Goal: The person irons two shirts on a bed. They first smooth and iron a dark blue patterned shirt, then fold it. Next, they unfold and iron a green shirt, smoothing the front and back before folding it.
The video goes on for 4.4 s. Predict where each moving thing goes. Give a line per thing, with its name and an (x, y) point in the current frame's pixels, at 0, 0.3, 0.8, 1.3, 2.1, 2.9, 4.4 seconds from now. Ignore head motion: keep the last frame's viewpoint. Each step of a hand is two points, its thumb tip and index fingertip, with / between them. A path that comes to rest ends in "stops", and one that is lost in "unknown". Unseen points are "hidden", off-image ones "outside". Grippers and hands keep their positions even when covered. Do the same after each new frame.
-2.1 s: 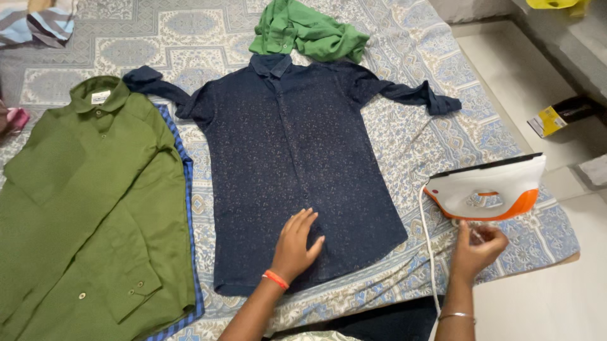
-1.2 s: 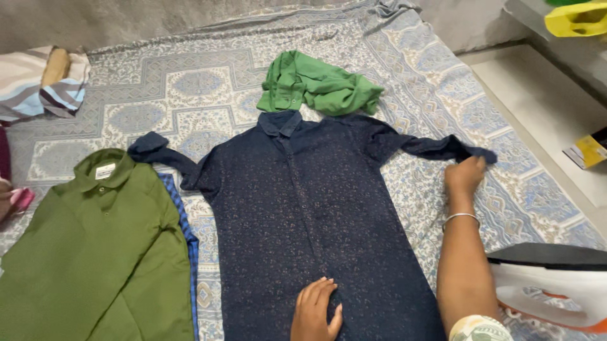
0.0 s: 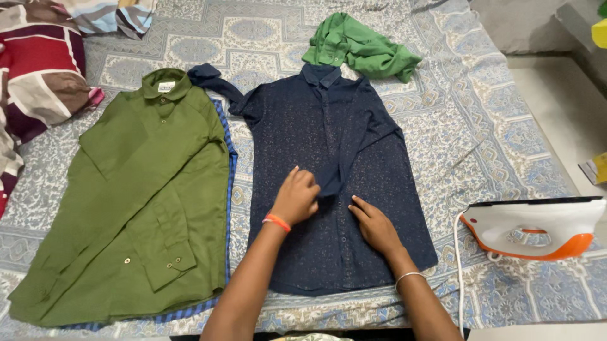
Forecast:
dark blue patterned shirt: (332, 175) (331, 175) (328, 170) (317, 156) (323, 150) (323, 140) (315, 159)
left hand: (316, 199)/(315, 190) (288, 202)/(281, 196) (283, 227)/(275, 212) (269, 213)/(259, 206) (314, 210)/(314, 198) (302, 203)/(297, 194) (290, 194)/(288, 185)
right hand: (362, 218)/(351, 205) (361, 220)/(351, 207) (375, 160)/(379, 145) (371, 121)/(375, 113) (360, 75)/(372, 64) (224, 98)/(223, 81) (328, 198)/(318, 201)

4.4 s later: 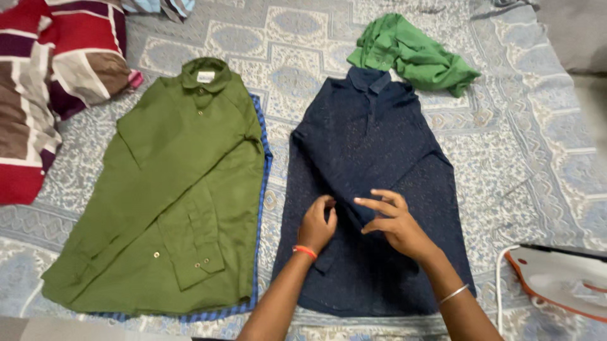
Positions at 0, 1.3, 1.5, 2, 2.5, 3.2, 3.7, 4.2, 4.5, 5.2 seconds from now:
white and orange iron: (561, 282) (561, 282) (561, 282) (561, 282) (561, 282) (561, 282) (561, 282) (589, 273) (531, 221) (341, 151)
left hand: (332, 210)/(331, 200) (328, 204)/(317, 184) (328, 172)/(312, 154) (290, 140)/(275, 130) (328, 109)/(331, 97) (339, 156)/(329, 134) (362, 226)/(353, 197) (357, 236)/(351, 207) (356, 239)/(353, 213) (360, 237)/(358, 207)
right hand: (378, 224)/(367, 227) (415, 262)/(416, 257) (397, 268)/(408, 259) (395, 265)/(405, 250) (396, 267)/(403, 254) (408, 262)/(410, 249) (424, 264)/(424, 257) (570, 293)/outside (539, 234)/(562, 240) (336, 128)/(350, 123)

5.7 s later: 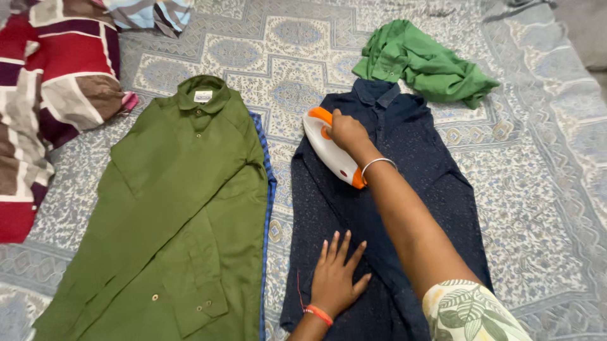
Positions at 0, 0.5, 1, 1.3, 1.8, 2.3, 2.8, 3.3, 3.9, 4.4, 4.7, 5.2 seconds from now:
dark blue patterned shirt: (381, 210) (381, 210) (381, 210) (381, 210) (381, 210) (381, 210) (381, 210) (381, 210) (365, 184) (373, 195) (361, 171) (238, 174)
white and orange iron: (334, 149) (420, 187) (423, 162) (437, 190) (479, 307) (561, 339) (569, 314) (574, 320) hidden hidden hidden hidden
left hand: (370, 275)/(364, 241) (369, 284)/(363, 249) (368, 281)/(362, 245) (366, 280)/(363, 246) (352, 293)/(346, 263) (350, 296)/(340, 266) (347, 296)/(336, 265) (308, 215)/(294, 195) (318, 94)/(313, 90) (316, 86)/(315, 78) (269, 50)/(268, 40) (88, 84)/(74, 73)
right hand: (324, 128)/(337, 120) (416, 164)/(436, 160) (424, 139)/(441, 138) (438, 166)/(456, 160) (482, 296)/(492, 287) (587, 327)/(579, 317) (604, 304)/(587, 303) (583, 242)/(599, 233) (406, 105)/(405, 98) (426, 104)/(422, 86) (411, 53)/(407, 28) (238, 63)/(225, 33)

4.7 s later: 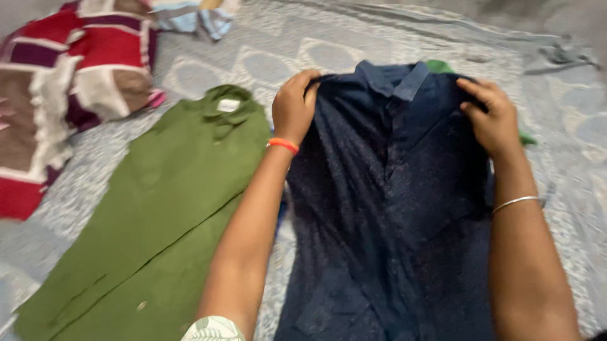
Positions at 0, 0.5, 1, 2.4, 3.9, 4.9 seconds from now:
dark blue patterned shirt: (391, 223) (255, 201) (260, 214) (175, 254) (191, 235) (172, 236)
left hand: (315, 85)/(316, 75) (126, 93)/(115, 82) (181, 281)/(167, 274) outside (113, 186)/(109, 180) (168, 181)/(149, 157)
right hand: (461, 108)/(461, 82) (276, 92)/(270, 62) (368, 210)/(377, 196) outside (215, 186)/(211, 182) (170, 164)/(157, 142)

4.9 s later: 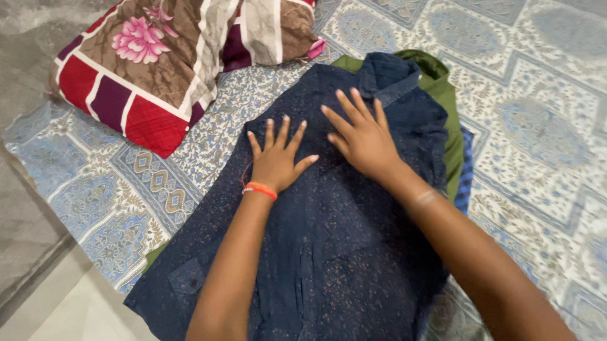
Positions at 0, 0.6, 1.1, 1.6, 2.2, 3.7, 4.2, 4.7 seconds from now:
left hand: (320, 159)/(306, 122) (339, 245)/(326, 198) outside/(495, 301) outside/(576, 331) outside/(569, 330) outside outside outside
right hand: (330, 141)/(325, 110) (384, 219)/(395, 184) outside/(536, 340) outside outside unknown

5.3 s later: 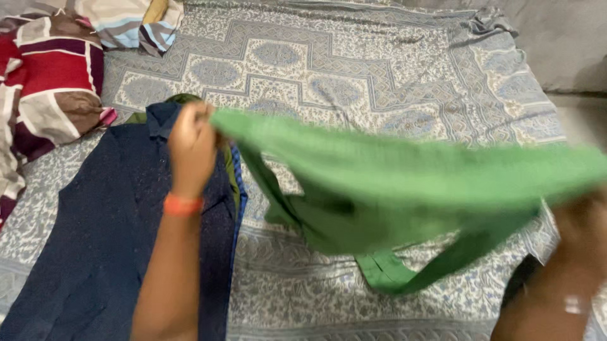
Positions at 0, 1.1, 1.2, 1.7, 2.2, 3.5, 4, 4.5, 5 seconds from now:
bright green shirt: (398, 189) (333, 121) (334, 119) (356, 160) (360, 209) (356, 239) stops
left hand: (208, 121)/(213, 115) (223, 117)/(201, 101) (237, 144)/(223, 129) (308, 178)/(293, 177) (278, 254)/(273, 256) (277, 316)/(266, 307) outside outside outside
right hand: (518, 141)/(531, 130) (310, 183)/(307, 158) (309, 176)/(309, 162) (426, 246)/(425, 241) (488, 310)/(487, 307) outside outside outside (404, 339)/(409, 325)

